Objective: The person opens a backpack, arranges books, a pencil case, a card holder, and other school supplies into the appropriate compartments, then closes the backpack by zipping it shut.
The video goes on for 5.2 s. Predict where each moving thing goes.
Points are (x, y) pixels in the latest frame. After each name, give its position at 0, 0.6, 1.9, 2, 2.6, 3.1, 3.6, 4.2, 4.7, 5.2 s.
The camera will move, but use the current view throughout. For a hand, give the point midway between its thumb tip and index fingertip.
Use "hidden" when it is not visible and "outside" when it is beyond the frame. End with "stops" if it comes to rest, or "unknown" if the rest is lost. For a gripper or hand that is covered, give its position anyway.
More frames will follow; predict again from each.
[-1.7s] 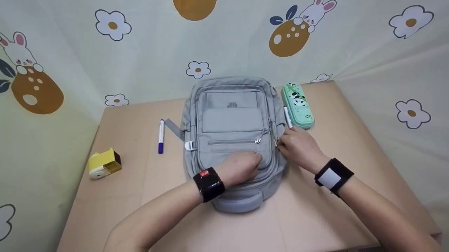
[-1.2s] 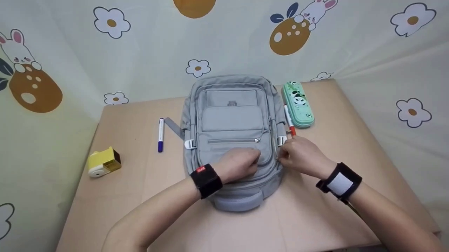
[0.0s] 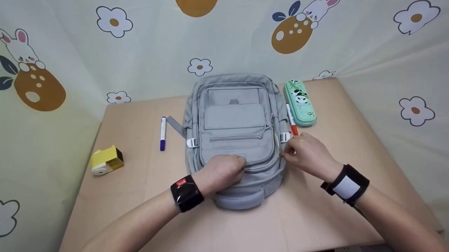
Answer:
left hand: (237, 171) (237, 173) (211, 175) (210, 175) (210, 174) (211, 175) (210, 174) (219, 175) (246, 177) (241, 178)
right hand: (284, 156) (271, 174) (269, 174) (268, 175) (243, 181) (251, 169) (269, 172) (266, 170) stops

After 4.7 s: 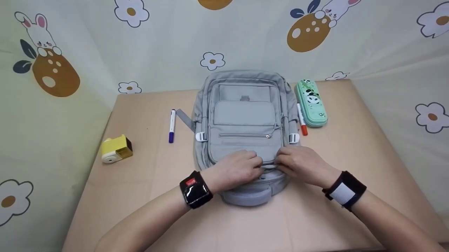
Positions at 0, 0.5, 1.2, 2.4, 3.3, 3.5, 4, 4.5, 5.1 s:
left hand: (254, 174) (248, 174) (238, 174) (216, 175) (215, 172) (214, 171) (202, 163) (203, 164) (202, 160)
right hand: (274, 168) (273, 168) (273, 168) (271, 171) (255, 173) (256, 172) (257, 172) (244, 175) (232, 171)

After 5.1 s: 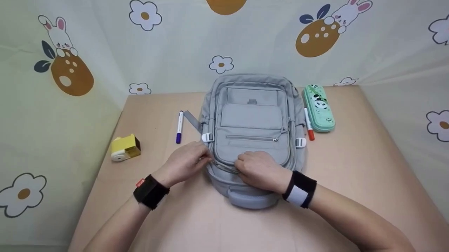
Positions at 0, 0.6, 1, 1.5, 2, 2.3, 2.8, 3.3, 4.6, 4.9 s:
left hand: (208, 161) (202, 143) (202, 143) (205, 137) (203, 117) (204, 116) (210, 124) (226, 164) (226, 120) (227, 118)
right hand: (238, 173) (240, 174) (232, 176) (227, 168) (225, 169) (226, 170) (244, 175) (264, 170) (317, 118) (322, 116)

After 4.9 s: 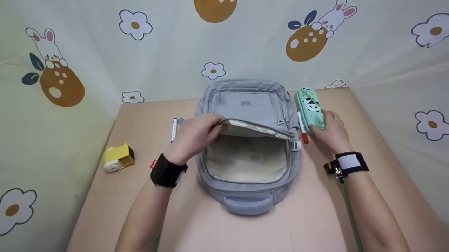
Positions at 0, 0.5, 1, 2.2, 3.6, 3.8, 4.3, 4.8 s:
mint green panda pencil case: (311, 111) (309, 110) (319, 105) (265, 146) (258, 133) (258, 136) stops
left hand: (220, 124) (220, 124) (219, 120) (215, 114) (216, 115) (216, 116) (216, 117) (216, 119)
right hand: (314, 119) (311, 119) (320, 113) (275, 150) (253, 139) (257, 147) (279, 119) (266, 122)

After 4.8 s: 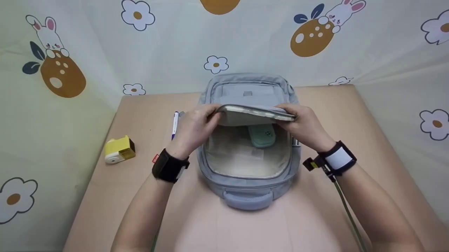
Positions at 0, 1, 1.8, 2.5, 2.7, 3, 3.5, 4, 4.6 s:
yellow pencil sharpener: (120, 150) (123, 144) (170, 141) (238, 141) (238, 138) (237, 135) (237, 136) (237, 136) hidden
left hand: (218, 114) (124, 140) (168, 142) (237, 144) (238, 141) (238, 130) (246, 147) (233, 135) (230, 162)
right hand: (269, 117) (271, 115) (270, 112) (270, 112) (270, 112) (270, 112) (271, 114) (271, 128) (276, 167)

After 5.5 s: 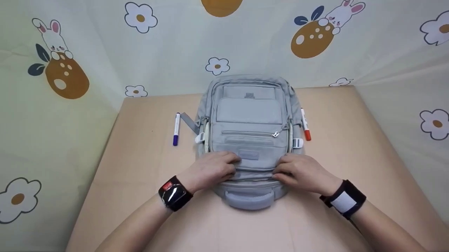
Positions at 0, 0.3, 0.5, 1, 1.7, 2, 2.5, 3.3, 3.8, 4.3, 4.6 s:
left hand: (230, 176) (232, 173) (228, 161) (201, 119) (206, 121) (203, 121) (202, 127) (201, 139) (201, 140) (201, 146) (200, 157)
right hand: (272, 179) (271, 173) (263, 160) (222, 146) (209, 149) (211, 151) (210, 149) (210, 150) (226, 164) stops

